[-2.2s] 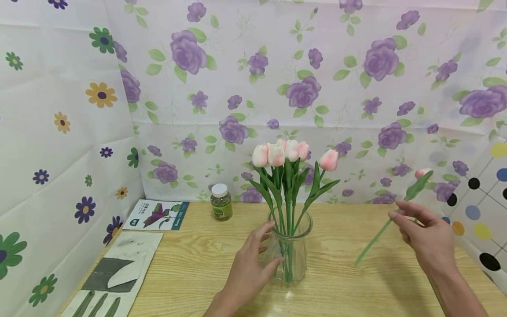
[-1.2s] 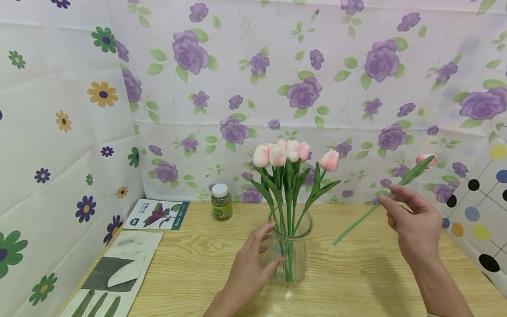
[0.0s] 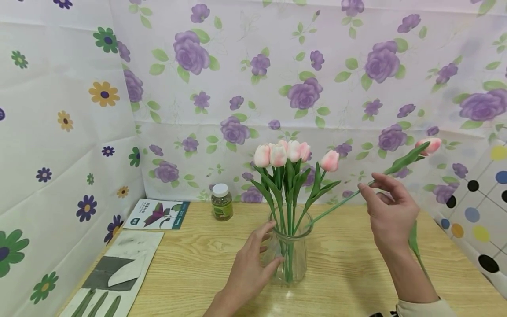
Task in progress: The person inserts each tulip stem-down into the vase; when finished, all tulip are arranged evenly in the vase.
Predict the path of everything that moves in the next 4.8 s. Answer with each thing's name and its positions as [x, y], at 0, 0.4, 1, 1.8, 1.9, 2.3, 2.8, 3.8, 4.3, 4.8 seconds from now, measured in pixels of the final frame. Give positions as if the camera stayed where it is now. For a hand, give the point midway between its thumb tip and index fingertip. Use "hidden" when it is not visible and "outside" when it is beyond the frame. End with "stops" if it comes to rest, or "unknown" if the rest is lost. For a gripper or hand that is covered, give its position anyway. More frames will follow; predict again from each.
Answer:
pink artificial tulip: [378, 180] [371, 176] [359, 173] [324, 187] [319, 189] [311, 196] [305, 201] [301, 206] stops
right hand: [360, 179] [354, 178] [340, 183] [312, 198] [309, 200] [301, 207] [296, 211] [296, 216] [322, 208] [352, 207]

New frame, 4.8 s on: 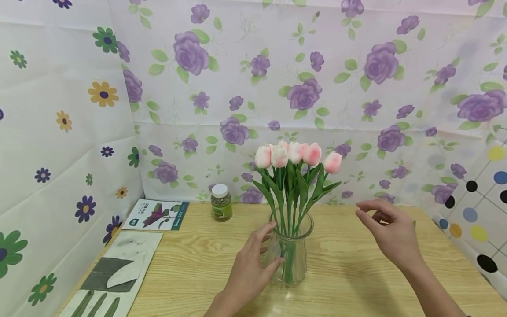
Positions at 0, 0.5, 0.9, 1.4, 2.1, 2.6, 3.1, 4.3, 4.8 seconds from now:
right hand: [351, 208] [366, 212] [372, 213] [387, 219] [402, 239] [405, 253] [404, 260] [400, 261] [396, 256]

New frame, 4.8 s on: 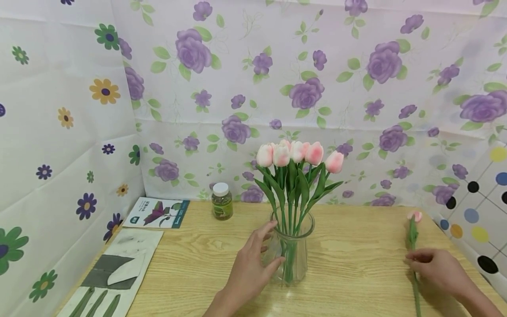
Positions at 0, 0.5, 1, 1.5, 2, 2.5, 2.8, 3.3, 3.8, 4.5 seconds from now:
pink artificial tulip: [413, 257] [407, 250] [405, 239] [404, 226] [403, 217] [402, 211] [402, 210] [399, 206] [395, 198] [386, 188]
right hand: [397, 256] [391, 243] [391, 231] [394, 219] [394, 210] [392, 206] [392, 205] [390, 201] [386, 194] [378, 184]

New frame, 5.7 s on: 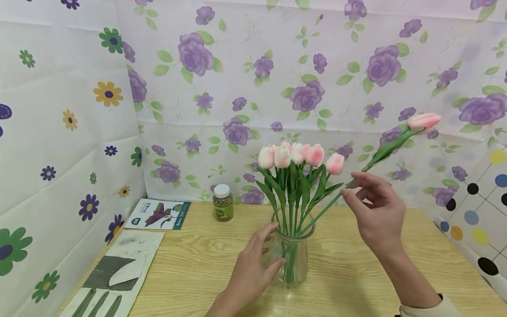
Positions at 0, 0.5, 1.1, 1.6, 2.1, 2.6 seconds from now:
pink artificial tulip: [357, 176] [326, 188] [306, 196] [299, 202] [294, 207] hidden
right hand: [342, 183] [316, 196] [296, 205] [289, 211] [286, 218] unknown

